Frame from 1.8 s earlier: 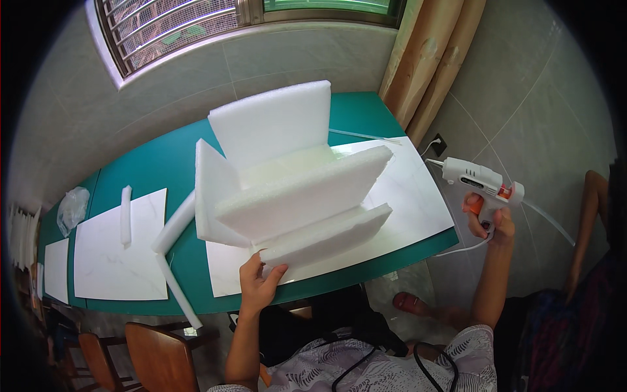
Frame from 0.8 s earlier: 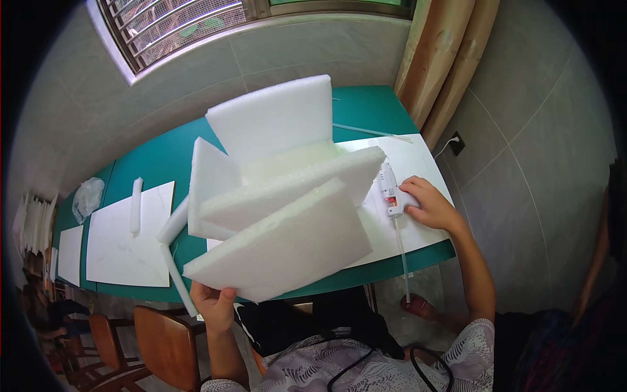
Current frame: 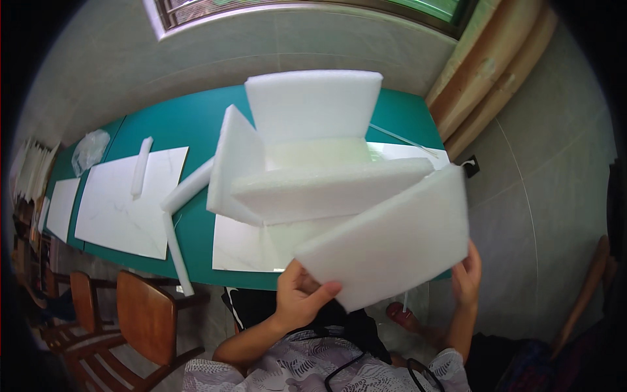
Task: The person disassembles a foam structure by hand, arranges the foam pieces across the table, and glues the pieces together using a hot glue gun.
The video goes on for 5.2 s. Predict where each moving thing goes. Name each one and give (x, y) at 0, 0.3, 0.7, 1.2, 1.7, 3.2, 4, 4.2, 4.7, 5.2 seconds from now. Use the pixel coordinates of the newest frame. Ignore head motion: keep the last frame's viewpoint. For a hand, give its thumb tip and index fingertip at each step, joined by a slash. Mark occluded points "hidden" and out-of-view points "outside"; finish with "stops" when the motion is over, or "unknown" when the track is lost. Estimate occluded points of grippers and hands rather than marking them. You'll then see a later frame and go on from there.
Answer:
small white foam panel: (392, 240) (430, 236) (487, 195) (448, 130) (420, 149) (413, 148) (399, 141) (396, 146) stops
small white foam panel: (235, 162) (235, 162) (235, 162) (235, 162) (238, 158) (248, 156) (256, 148) stops
large white foam panel: (328, 193) (328, 193) (328, 193) (328, 193) (328, 193) (322, 209) (333, 197) (334, 195) (335, 202) (340, 202)
left hand: (336, 284)/(325, 246) (371, 271)/(366, 238) (207, 234)/(207, 227) (225, 215)/(229, 187) (241, 230)/(235, 194) (259, 230)/(242, 180) (267, 220)/(255, 186) (265, 219)/(255, 185) (262, 221)/(253, 188) (260, 222)/(253, 195)
right hand: (447, 260)/(450, 230) (449, 280)/(451, 247) (519, 229)/(513, 216) (486, 127)/(478, 127) (446, 124)/(447, 130) (426, 126)/(432, 132) (417, 136)/(420, 143) (414, 137)/(420, 146) (412, 139)/(417, 147) (409, 136)/(413, 144)

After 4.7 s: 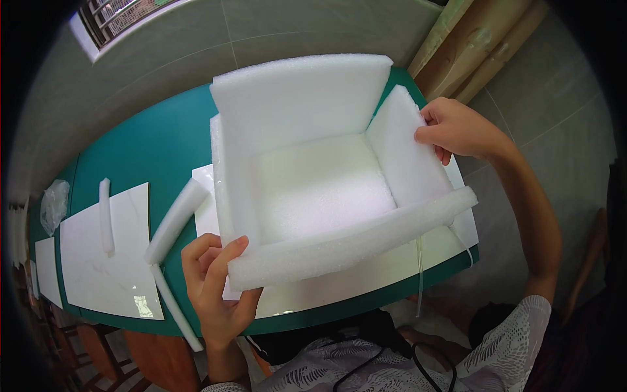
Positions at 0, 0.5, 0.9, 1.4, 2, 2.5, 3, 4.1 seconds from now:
small white foam panel: (408, 149) (404, 143) (399, 139) (393, 128) (401, 125) (378, 134) (337, 181) (334, 226)
small white foam panel: (230, 183) (234, 188) (232, 182) (228, 170) (217, 135) (215, 126) (208, 146) (235, 151)
large white foam panel: (299, 101) (299, 101) (299, 101) (296, 99) (298, 91) (295, 82) (283, 96) (331, 105)
large white foam panel: (353, 245) (359, 243) (358, 231) (340, 215) (320, 195) (295, 188) (247, 229) (228, 269)
large white foam panel: (318, 186) (318, 186) (318, 186) (313, 170) hidden hidden (276, 174) (295, 200)
left hand: (262, 272)/(242, 241) (261, 276)/(243, 248) (253, 268)/(230, 241) (245, 267)/(226, 216) (185, 224)/(212, 177) (163, 188)/(194, 158) (135, 187)/(162, 160) (311, 286)/(289, 276)
right hand: (424, 135)/(428, 143) (419, 130)/(422, 138) (401, 126)/(400, 132) (400, 112)/(396, 118) (437, 152)/(399, 147) (395, 163)/(365, 150) (363, 223)/(357, 180) (356, 195)/(348, 183)

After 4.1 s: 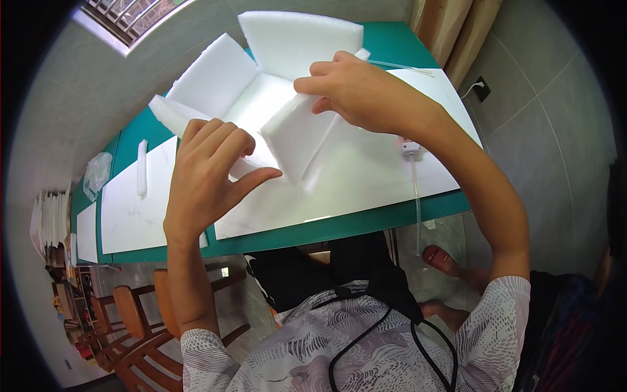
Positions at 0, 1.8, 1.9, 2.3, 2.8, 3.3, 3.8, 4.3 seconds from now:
small white foam panel: (304, 132) (295, 121) (294, 120) (300, 121) (308, 109) (307, 112) (277, 133) (281, 136)
small white foam panel: (216, 78) (212, 64) (212, 64) (216, 62) (214, 59) (209, 60) (209, 62) (216, 62)
large white foam panel: (297, 44) (291, 36) (290, 35) (292, 34) (287, 36) (281, 36) (269, 47) (279, 51)
large white foam panel: (181, 118) (185, 95) (187, 94) (194, 89) (192, 92) (202, 96) (209, 117) (212, 120)
large white foam panel: (260, 106) (262, 83) (264, 81) (262, 80) (262, 83) (268, 83) (241, 98) (244, 102)
left hand: (273, 176)/(242, 153) (276, 123)/(254, 105) (278, 118)/(257, 98) (271, 118)/(273, 98) (264, 123)/(271, 105) (269, 125)/(275, 110) (168, 148)/(175, 103) (195, 131)/(203, 106)
right hand: (320, 104)/(311, 95) (317, 95)/(299, 89) (313, 97)/(297, 90) (310, 99)/(290, 91) (361, 74)/(329, 44) (361, 74)/(338, 49) (329, 103)/(323, 38) (343, 39)/(322, 36)

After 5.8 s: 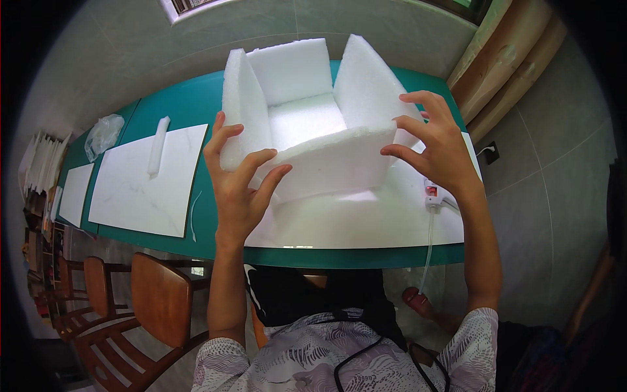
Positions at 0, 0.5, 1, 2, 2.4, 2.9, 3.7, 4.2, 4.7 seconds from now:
small white foam panel: (331, 163) (328, 159) (327, 170) (327, 170) (327, 170) (327, 170) (327, 170) (425, 150) (295, 154)
large white foam panel: (370, 88) (366, 91) (366, 91) (366, 91) (366, 91) (366, 91) (366, 91) (362, 143) (285, 94)
large white foam panel: (245, 110) (241, 111) (248, 124) (248, 124) (248, 124) (248, 124) (238, 140) (208, 139) (214, 130)
left hand: (289, 167)/(274, 154) (282, 168)/(266, 156) (288, 172)/(279, 157) (279, 201)/(204, 160) (275, 215)/(267, 226) (277, 221)/(267, 222) (261, 197)/(219, 155) (166, 172)/(169, 165) (200, 165)/(193, 150)
right hand: (387, 150)/(399, 128) (379, 146)/(384, 117) (378, 165)/(371, 117) (374, 197)/(425, 144) (361, 247)/(369, 250) (364, 246)/(373, 249) (346, 204)/(353, 131) (459, 146)/(442, 138) (303, 141)/(313, 143)

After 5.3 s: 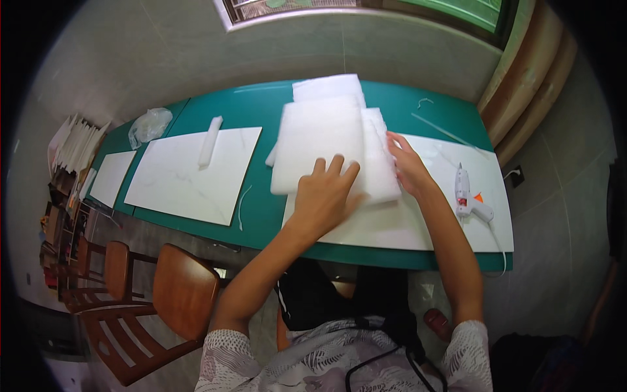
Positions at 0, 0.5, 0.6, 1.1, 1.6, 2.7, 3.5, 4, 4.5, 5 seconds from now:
small white foam panel: (380, 162) (369, 205) (369, 215) (456, 141) (407, 224) (379, 213) (379, 213) (395, 169) (419, 180) (483, 170)
small white foam panel: (328, 87) (328, 87) (328, 87) (270, 92) (265, 111) (448, 199) (418, 183) (415, 179) (393, 249) (445, 196)
large white foam panel: (372, 122) (316, 207) (314, 212) (477, 116) (360, 214) (376, 151) stops
large white foam panel: (318, 142) (346, 154) (347, 155) (425, 117) (391, 164) (381, 158) (344, 124) (321, 145) (213, 138) (266, 186)
large white foam panel: hidden hidden hidden (296, 178) (258, 218) (261, 179) stops
left hand: (335, 182)/(341, 167) (305, 162)/(300, 159) (288, 158)/(290, 158) (256, 176)/(245, 165) (217, 207)/(208, 188) (221, 176)/(207, 162) (306, 158)/(303, 149) (279, 181)/(286, 165) (200, 191)/(207, 176) (225, 208)/(220, 194)
right hand: (376, 142)/(384, 136) (366, 156)/(377, 133) (372, 161)/(378, 138) (491, 154)/(474, 142) (421, 170)/(433, 151) (483, 201)/(477, 182) (443, 189)/(440, 178) (421, 181)/(437, 157) (441, 198)/(446, 175) (510, 198)/(500, 186)

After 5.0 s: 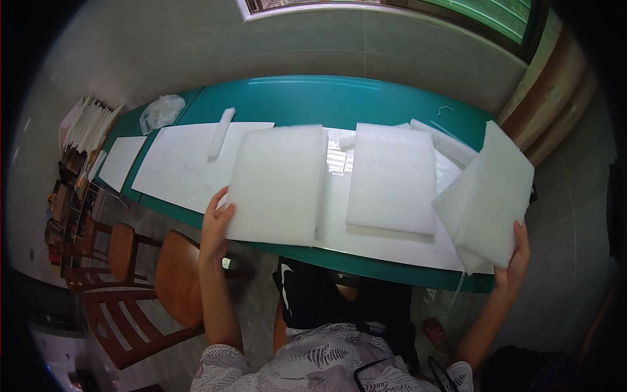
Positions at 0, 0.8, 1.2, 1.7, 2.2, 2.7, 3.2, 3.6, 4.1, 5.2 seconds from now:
small white foam panel: (498, 194) (502, 209) (526, 222) (530, 227) (409, 218) (450, 199) (389, 238) (413, 226) (420, 201) (437, 198)
small white foam panel: (456, 211) (440, 218) (467, 225) (477, 234) (379, 268) (401, 263) (362, 299) (378, 267) (378, 232) (380, 207)
large white foam panel: (392, 179) (400, 176) (380, 98) (352, 200) stops
large white foam panel: (276, 184) (281, 170) (281, 170) (281, 170) (281, 170) (281, 170) (281, 170) (281, 170) (285, 176) (254, 113)
bent white foam strip: (414, 125) (414, 125) (414, 125) (414, 125) (377, 70) (386, 91) stops
left hand: (233, 203)/(229, 188) (390, 189)/(361, 145) (346, 141)/(342, 104) (402, 227)/(407, 203) (377, 99)/(371, 69) (381, 136)/(378, 137) (363, 276)/(361, 229) (306, 234)/(290, 207) (269, 201)/(238, 164) (262, 170)/(235, 148)
right hand: (520, 221)/(511, 207) (509, 232)/(507, 212) (527, 249)/(525, 230) (538, 253)/(537, 237) (416, 218)/(418, 199) (456, 213)/(452, 195) (424, 244)/(432, 223) (439, 241)/(447, 217) (441, 217)/(450, 201) (444, 216)/(455, 205)

